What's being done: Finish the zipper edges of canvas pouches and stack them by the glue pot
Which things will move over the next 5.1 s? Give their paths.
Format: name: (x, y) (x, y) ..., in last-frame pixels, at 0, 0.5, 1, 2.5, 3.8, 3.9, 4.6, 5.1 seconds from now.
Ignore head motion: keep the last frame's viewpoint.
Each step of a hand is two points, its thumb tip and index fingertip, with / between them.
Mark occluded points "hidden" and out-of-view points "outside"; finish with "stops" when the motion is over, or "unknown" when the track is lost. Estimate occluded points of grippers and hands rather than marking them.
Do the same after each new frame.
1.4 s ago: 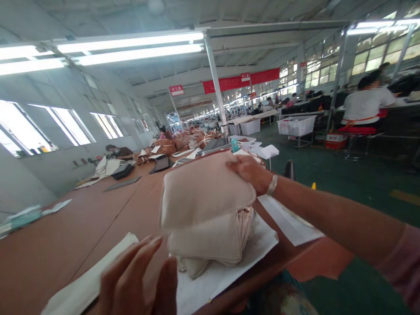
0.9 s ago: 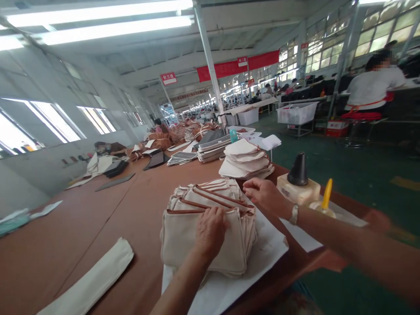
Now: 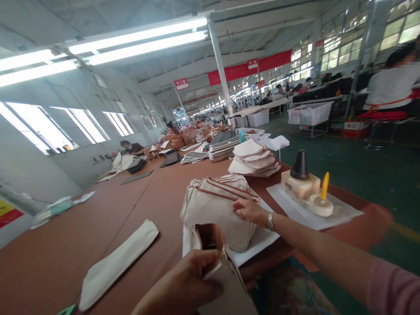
cream canvas pouch with brown lining: (223, 276) outside outside outside outside outside outside outside
left hand: (223, 298)/(234, 285) outside outside outside outside outside outside outside
right hand: (235, 213)/(232, 208) outside outside outside outside outside outside outside/(277, 312)

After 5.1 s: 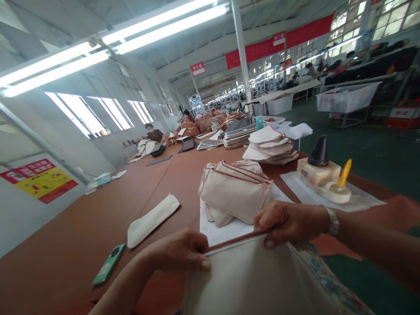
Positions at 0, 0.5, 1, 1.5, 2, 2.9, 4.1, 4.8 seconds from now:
cream canvas pouch with brown lining: (246, 280) (238, 286) (248, 272) (265, 275) (271, 275) (267, 280) (273, 281) (272, 284)
left hand: (212, 273)/(200, 267) (250, 278)/(243, 254) (252, 250)/(242, 242) (265, 248)/(254, 248) (265, 244)/(257, 250) (270, 253)/(260, 259) (267, 279)/(258, 256) (261, 262)/(256, 274)
right hand: (266, 252)/(276, 250) (252, 273)/(253, 262) (251, 241)/(249, 237) (260, 239)/(265, 245) (262, 244)/(265, 240) (274, 263)/(271, 266) (274, 258)/(279, 268) (266, 259)/(271, 260)

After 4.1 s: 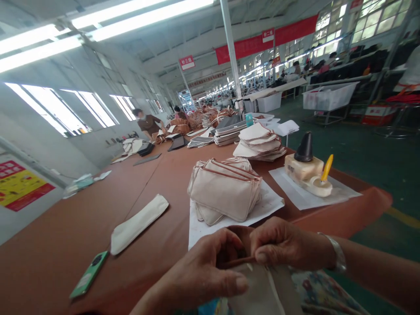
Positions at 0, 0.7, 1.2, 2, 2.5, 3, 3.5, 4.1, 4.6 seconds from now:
cream canvas pouch with brown lining: (259, 283) (260, 286) (247, 272) (253, 133) stops
cream canvas pouch with brown lining: (222, 195) (222, 195) (222, 195) (221, 190) (217, 198) (188, 267) (230, 281) (247, 267) (252, 274)
left hand: (250, 287)/(243, 260) (246, 267)/(241, 280) unknown
right hand: (258, 264)/(264, 272) (250, 265)/(256, 264) (250, 300)/(228, 248) (247, 151)/(246, 150) (232, 172)/(231, 173) (226, 190)/(222, 183) (233, 271)/(221, 255) (233, 231)/(239, 237) (241, 249)/(244, 251)

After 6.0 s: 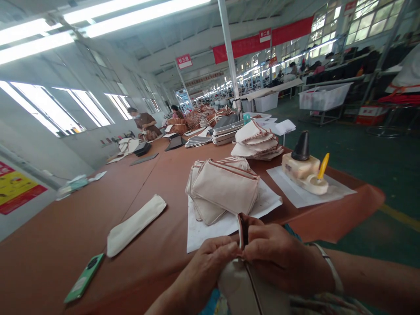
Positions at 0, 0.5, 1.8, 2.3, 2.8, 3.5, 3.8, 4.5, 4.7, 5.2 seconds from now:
cream canvas pouch with brown lining: (251, 280) (259, 278) (257, 281) (253, 276) (267, 276) (232, 285) (234, 285) (248, 272) (248, 273) (252, 279)
left hand: (241, 254)/(241, 266) (245, 265)/(238, 276) (247, 260)/(241, 273) (235, 262)/(229, 273) unknown
right hand: (254, 263)/(252, 272) (261, 241)/(255, 254) (251, 268)/(256, 268) (250, 244)/(250, 255) (253, 220)/(249, 224) (248, 251)/(240, 244) (238, 258)/(238, 255) (243, 242)/(246, 249) (243, 248)/(244, 248) (252, 257)/(248, 262)

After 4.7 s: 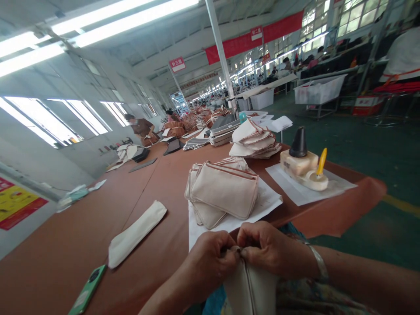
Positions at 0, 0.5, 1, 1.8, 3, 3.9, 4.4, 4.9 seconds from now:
cream canvas pouch with brown lining: (249, 282) (253, 289) (254, 295) (261, 292) (251, 292) (254, 299) stops
left hand: (236, 254)/(235, 263) (246, 269)/(243, 272) (249, 272)/(245, 283) (242, 275)/(245, 286) (232, 274)/(240, 282) (227, 267)/(234, 268) (225, 266)/(232, 275) (229, 274)/(233, 276)
right hand: (243, 255)/(244, 254) (252, 265)/(248, 271) (262, 284)/(254, 282) (253, 274)/(260, 281) (250, 268)/(258, 278) (250, 280)/(243, 281) (257, 277)/(256, 284) (248, 275)/(244, 283)

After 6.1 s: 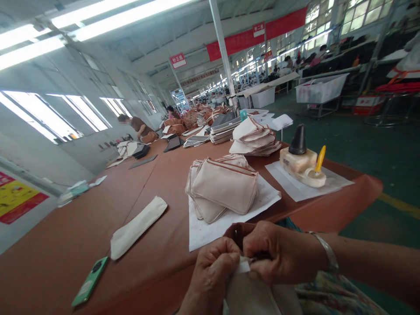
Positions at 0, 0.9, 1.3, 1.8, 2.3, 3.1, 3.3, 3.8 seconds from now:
cream canvas pouch with brown lining: (256, 285) (257, 289) (257, 292) (255, 293) (249, 294) (256, 290) (255, 288) (256, 286)
left hand: (238, 255)/(233, 265) (249, 271)/(238, 270) (241, 271)/(231, 268) (239, 268)/(233, 266) unknown
right hand: (254, 281)/(266, 277) (247, 263)/(254, 273) (241, 266)/(254, 266) (248, 270)/(240, 264) (250, 270)/(242, 273) (247, 265)/(255, 272) (251, 268)/(254, 267) (250, 259)/(257, 263)

